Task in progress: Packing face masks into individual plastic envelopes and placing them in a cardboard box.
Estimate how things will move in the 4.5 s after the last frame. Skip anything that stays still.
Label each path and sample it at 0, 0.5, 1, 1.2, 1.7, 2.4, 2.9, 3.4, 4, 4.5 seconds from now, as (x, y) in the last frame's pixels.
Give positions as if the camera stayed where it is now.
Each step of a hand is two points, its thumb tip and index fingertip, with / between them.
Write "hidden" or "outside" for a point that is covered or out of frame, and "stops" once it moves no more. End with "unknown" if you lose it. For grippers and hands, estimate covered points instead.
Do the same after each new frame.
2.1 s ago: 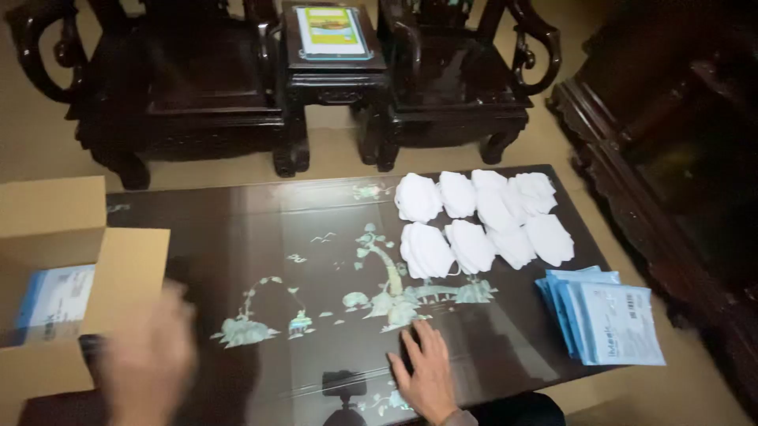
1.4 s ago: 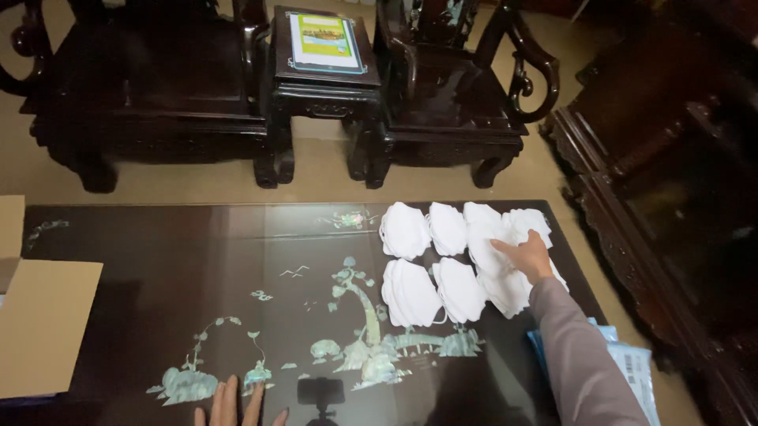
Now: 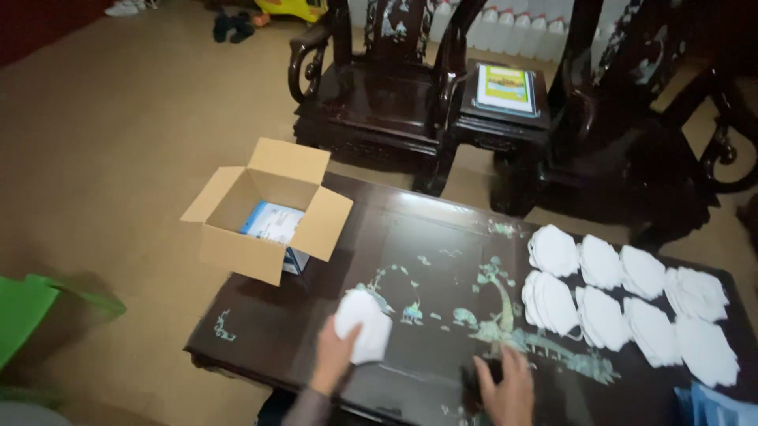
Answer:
stack of white face masks: (362, 325) (338, 321) stops
blue plastic mask envelope: (728, 411) (728, 411) (728, 411) (728, 411) (728, 411) (728, 411) outside outside (514, 358) (517, 358)
white folded face mask: hidden hidden (456, 358) (470, 345) (463, 347) (446, 355) (409, 340) (410, 344) (426, 356) (455, 370)
left hand: (361, 327)/(351, 324) (336, 321)/(319, 310) (447, 350)/(440, 344) (456, 342)/(452, 340) (452, 355)/(454, 350) (446, 352)/(446, 356) (412, 338)/(408, 337) (412, 342)/(410, 338) (427, 351)/(428, 346) (456, 367)/(459, 369)
right hand: (476, 362)/(498, 347) (497, 377)/(518, 357) (478, 363)/(474, 354) (475, 355)/(471, 359) (479, 364)/(474, 360) (463, 369)/(470, 360) outside outside (467, 382)/(475, 371) (480, 386)/(485, 376)

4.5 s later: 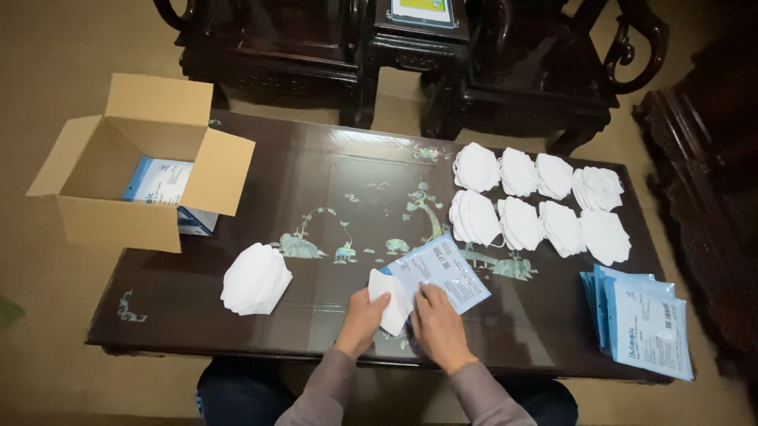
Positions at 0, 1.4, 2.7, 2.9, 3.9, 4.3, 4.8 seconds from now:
blue plastic mask envelope: (438, 278) (419, 292) (424, 293) (427, 294) (430, 299) (431, 299) (439, 316)
left hand: (388, 298)/(392, 299) (403, 295)/(409, 291) (396, 299)/(380, 279) (400, 297)/(375, 277) (405, 290)/(390, 275) (404, 297)/(379, 272) (411, 303)/(392, 283)
right hand: (412, 310)/(416, 300) (457, 294)/(471, 281) (416, 299)/(423, 275) stops

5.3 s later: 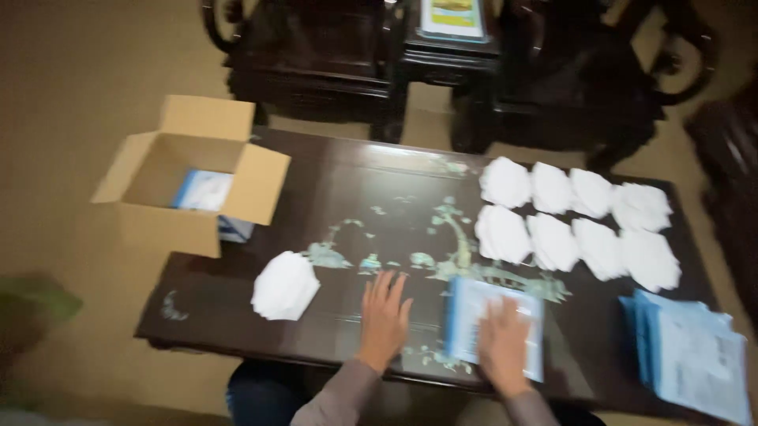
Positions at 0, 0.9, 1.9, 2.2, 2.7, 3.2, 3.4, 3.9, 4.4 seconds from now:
blue plastic mask envelope: (495, 329) (546, 338) stops
white folded face mask: hidden hidden (412, 288) (406, 323) (394, 313) (402, 316) (401, 317) (400, 320) (411, 327)
left hand: (408, 302)/(402, 278) (260, 286)/(240, 283) (403, 302)/(398, 301) (397, 313)/(401, 305) (399, 304)/(405, 296) (400, 305)/(405, 307) (401, 305)/(404, 306) (401, 308)/(404, 308) (414, 316)/(417, 312)
right hand: (480, 324)/(488, 303) (422, 331)/(428, 305) (416, 300)/(417, 307) (422, 316)/(417, 307) (418, 311)/(420, 305) (504, 322)/(529, 319) (509, 324)/(518, 327) (519, 342)/(529, 325) (518, 336)/(516, 339)

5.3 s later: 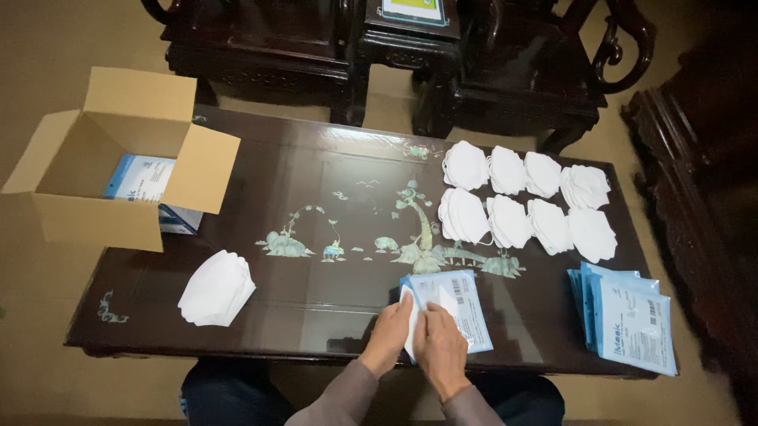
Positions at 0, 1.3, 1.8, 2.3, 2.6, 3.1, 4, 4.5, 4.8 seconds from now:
blue plastic mask envelope: (448, 312) (404, 302) (417, 305) (499, 309) stops
white folded face mask: hidden hidden hidden hidden hidden hidden (378, 267) (380, 305) (369, 289)
left hand: (411, 296)/(425, 315) (390, 296)/(371, 310) (363, 296)/(352, 269) (352, 293)/(343, 272) (258, 277)/(250, 265) (224, 291)/(192, 278) (372, 287)/(366, 286) (368, 295)/(372, 289) (365, 287)/(367, 286)
right hand: (422, 319)/(425, 320) (434, 300)/(447, 280) (403, 304)/(414, 278) (484, 304)/(492, 282) (405, 313)/(408, 281) (392, 314)/(399, 285) (386, 282)/(386, 284) (398, 285)/(387, 286) (384, 293)/(387, 288)

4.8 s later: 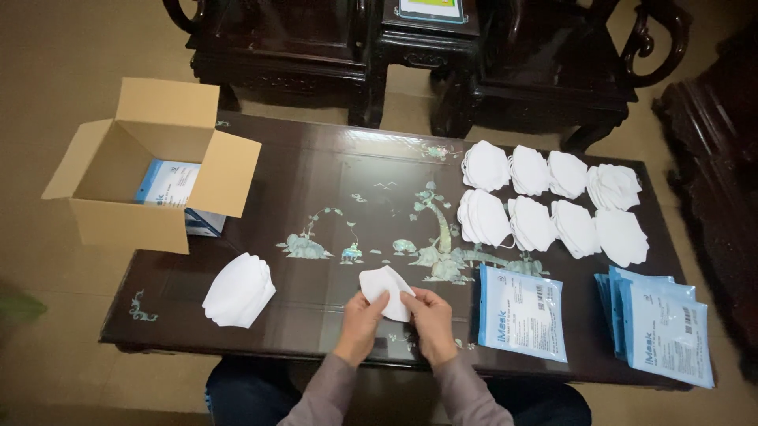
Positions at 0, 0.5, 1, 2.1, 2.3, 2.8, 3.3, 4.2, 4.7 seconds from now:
blue plastic mask envelope: (521, 314) (521, 314) (525, 313) (450, 299) (435, 302) (429, 307) (434, 306) (540, 313) (544, 316)
white folded face mask: (387, 291) (388, 293) (395, 298) (432, 303) hidden hidden hidden hidden hidden
left hand: (383, 289)/(385, 288) (384, 289)/(388, 287) (392, 295)/(396, 293) (434, 295)/(450, 298) (425, 302)/(434, 297) (414, 298)/(414, 295) (414, 299)/(405, 278) (361, 291)/(345, 267) (257, 278)/(247, 262)
right hand: (402, 295)/(405, 290) (489, 300)/(504, 291) (490, 311)/(492, 318) (432, 329)/(436, 334) (437, 324)/(443, 317) (458, 305)/(456, 295) (425, 307)/(433, 284) (512, 308)/(524, 290) (420, 305)/(428, 281)

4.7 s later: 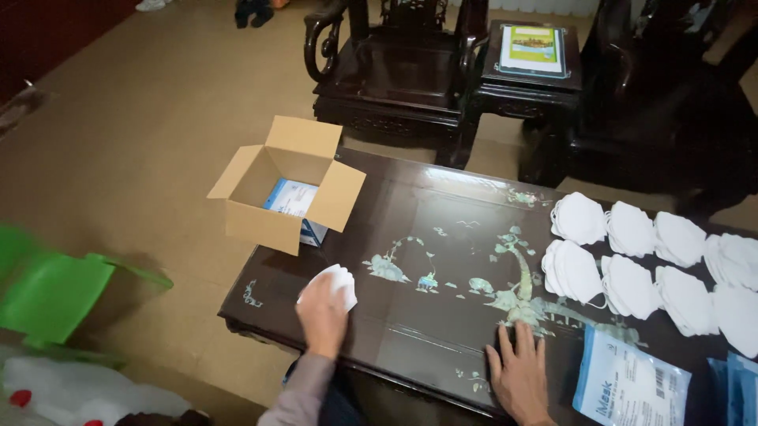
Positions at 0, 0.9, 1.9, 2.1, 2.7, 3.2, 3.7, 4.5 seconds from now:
blue plastic mask envelope: (631, 383) (631, 383) (631, 383) (631, 383) (635, 393) (544, 359) (542, 360) (502, 348)
white folded face mask: hidden (452, 327) (456, 334) (454, 328) (458, 331) (490, 355) (503, 367) hidden
left hand: (343, 291)/(337, 275) (445, 324)/(441, 324) (435, 306)/(455, 311) (454, 325)/(456, 325) (457, 324)/(460, 322) (490, 349)/(494, 351) (507, 353)/(509, 367) (487, 344)/(491, 340)
right hand: (490, 351)/(501, 328) (478, 335)/(476, 322) (473, 334)/(475, 330) (477, 335)/(480, 329) (583, 372)/(600, 377) (513, 375)/(519, 369) (516, 366)/(519, 365) (543, 357)/(545, 346)

